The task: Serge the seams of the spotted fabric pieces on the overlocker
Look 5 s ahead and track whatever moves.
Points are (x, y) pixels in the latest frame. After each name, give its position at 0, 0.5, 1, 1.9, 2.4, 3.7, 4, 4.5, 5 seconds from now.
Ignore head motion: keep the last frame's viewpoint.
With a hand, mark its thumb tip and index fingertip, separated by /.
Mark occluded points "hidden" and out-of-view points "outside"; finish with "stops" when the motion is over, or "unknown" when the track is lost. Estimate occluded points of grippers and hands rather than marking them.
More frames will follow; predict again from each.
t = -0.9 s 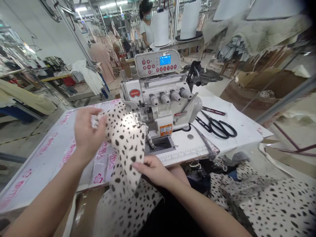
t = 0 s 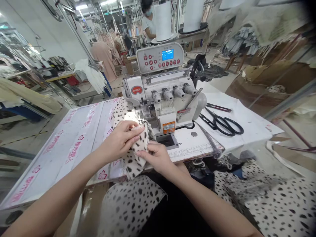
cream fabric piece with black spots: (131, 138) (128, 131) (125, 125) (126, 129) (124, 129) (116, 118) (108, 116) (108, 118) (105, 180)
left hand: (137, 137)/(146, 130) (137, 141)/(146, 133) (139, 140)/(147, 130) (134, 159)/(141, 153) (135, 164)/(141, 159) (121, 131)/(133, 128) (122, 128)/(128, 125) (121, 114)/(125, 110) (123, 230)/(139, 206)
right hand: (137, 152)/(153, 158) (134, 164)/(139, 171) (140, 149)/(148, 157) (147, 160)/(138, 160) (144, 162)/(138, 164) (146, 136)/(142, 139) (150, 137)/(148, 137) (157, 150)/(157, 152) (124, 167)/(126, 166)

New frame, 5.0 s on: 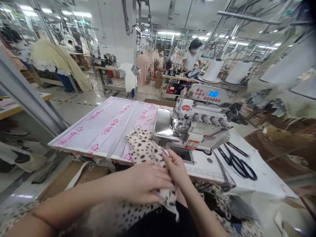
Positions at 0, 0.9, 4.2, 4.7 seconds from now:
cream fabric piece with black spots: (148, 157) (121, 215) (136, 192) (136, 192)
cream fabric piece with black spots: hidden hidden (224, 236) outside
left hand: (158, 194)/(174, 184) (101, 199)/(95, 201) outside/(211, 215) (185, 217)/(189, 218)
right hand: (163, 154)/(160, 155) (148, 183)/(149, 191) outside (207, 235)/(199, 220)

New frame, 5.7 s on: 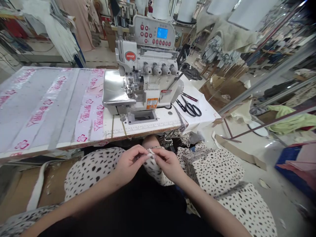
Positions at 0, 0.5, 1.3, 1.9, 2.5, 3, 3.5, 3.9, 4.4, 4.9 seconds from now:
cream fabric piece with black spots: (155, 168) (155, 168) (118, 143) (80, 128) (109, 125) (112, 123) (115, 121) (118, 122) (114, 116) (109, 112)
left hand: (149, 156)/(150, 156) (148, 153)/(152, 150) (63, 98)/(68, 96) (95, 70)/(100, 74) (126, 94)/(128, 97) (122, 90)/(123, 89) (122, 92)/(126, 92) (126, 101)/(134, 97) (106, 119)/(103, 119) (88, 110)/(87, 110)
right hand: (153, 155)/(148, 152) (154, 157)/(148, 154) (151, 155)/(151, 145) (110, 161)/(113, 158) (131, 97)/(131, 100) (134, 93)/(134, 96) (132, 113)/(133, 113) (129, 133)/(136, 138) (128, 131)/(131, 132) (127, 136)/(131, 136)

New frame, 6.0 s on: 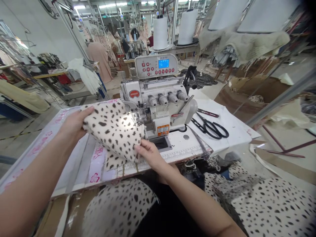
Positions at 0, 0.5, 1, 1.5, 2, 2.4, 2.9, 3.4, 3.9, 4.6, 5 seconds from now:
cream fabric piece with black spots: (118, 132) (122, 136) (122, 131) (121, 131) (120, 126) (119, 127) (119, 129) (116, 132) (113, 132) (115, 128) (112, 124)
left hand: (94, 107)/(97, 108) (133, 142)/(141, 134) (135, 140)/(143, 130) (133, 142)/(142, 134) (132, 139)/(140, 132) (132, 143)/(141, 135) (127, 149)/(137, 144) (125, 163)/(132, 160) (127, 164)/(134, 161) (116, 146)/(133, 137) (118, 137)/(133, 129)
right hand: (133, 149)/(135, 153) (133, 156)/(141, 165) (132, 154)/(135, 155) (134, 153)/(141, 164) (134, 155)/(139, 158) (136, 157)/(148, 165) (137, 161)/(140, 165) (138, 164)/(131, 166) (137, 167)/(130, 169) (136, 168)/(129, 171) (142, 149)/(138, 151)

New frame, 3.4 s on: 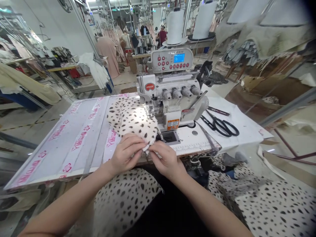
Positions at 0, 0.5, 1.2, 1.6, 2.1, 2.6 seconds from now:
cream fabric piece with black spots: (133, 120) (131, 120) (131, 117) (129, 113) (119, 113) (112, 115)
left hand: (141, 149)/(148, 146) (142, 150)/(149, 147) (131, 134)/(147, 127) (132, 126)/(146, 121) (136, 120)/(139, 119) (132, 107)/(135, 104)
right hand: (152, 151)/(146, 152) (153, 152)/(147, 153) (150, 154)/(144, 156) (155, 138)/(151, 140) (160, 130)/(154, 127) (164, 140)/(161, 139)

